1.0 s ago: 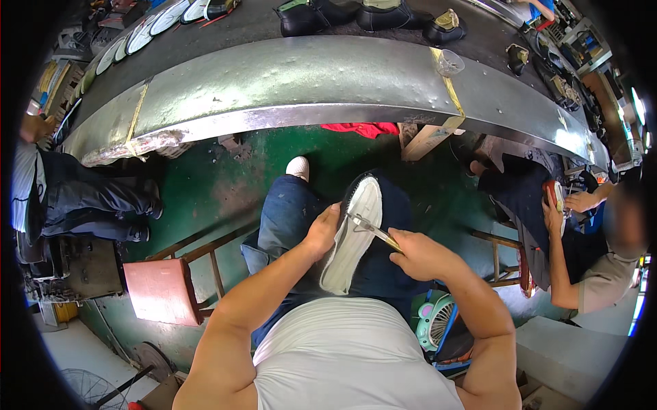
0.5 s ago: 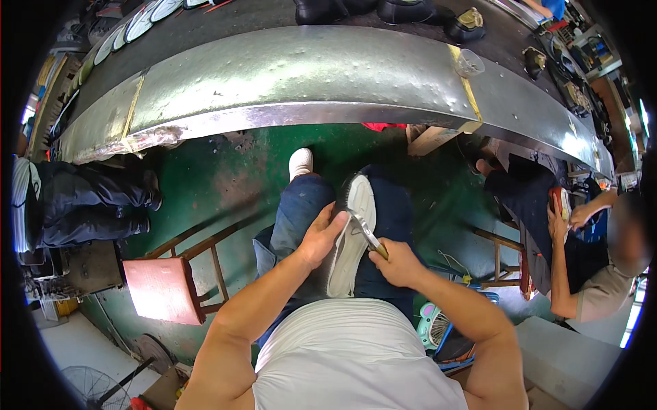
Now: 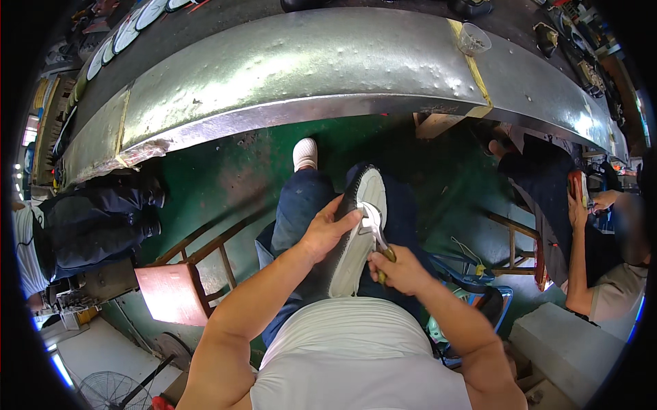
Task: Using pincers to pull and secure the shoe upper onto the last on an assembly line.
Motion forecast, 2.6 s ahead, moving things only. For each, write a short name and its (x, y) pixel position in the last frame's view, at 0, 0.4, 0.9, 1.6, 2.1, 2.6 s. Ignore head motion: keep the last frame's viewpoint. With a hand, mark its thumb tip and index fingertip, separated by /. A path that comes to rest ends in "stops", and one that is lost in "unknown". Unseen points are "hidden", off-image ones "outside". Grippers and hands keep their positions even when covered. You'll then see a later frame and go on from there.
black shoe on last with white insole: (355, 231) (361, 232) (361, 232) (362, 234) (368, 239) (370, 238)
metal lasting pincers: (379, 240) (414, 237) (402, 251) (381, 262) (388, 273) (384, 289)
left hand: (361, 211)/(357, 197) (370, 211)/(360, 199) (377, 216)/(360, 202) (376, 216)/(359, 204) (370, 242)/(363, 201) (359, 269)/(347, 221)
right hand: (372, 256)/(371, 265) (413, 252)/(406, 262) (411, 278)/(414, 271) (395, 279)/(399, 268) (396, 287)/(401, 282) (397, 298)/(402, 292)

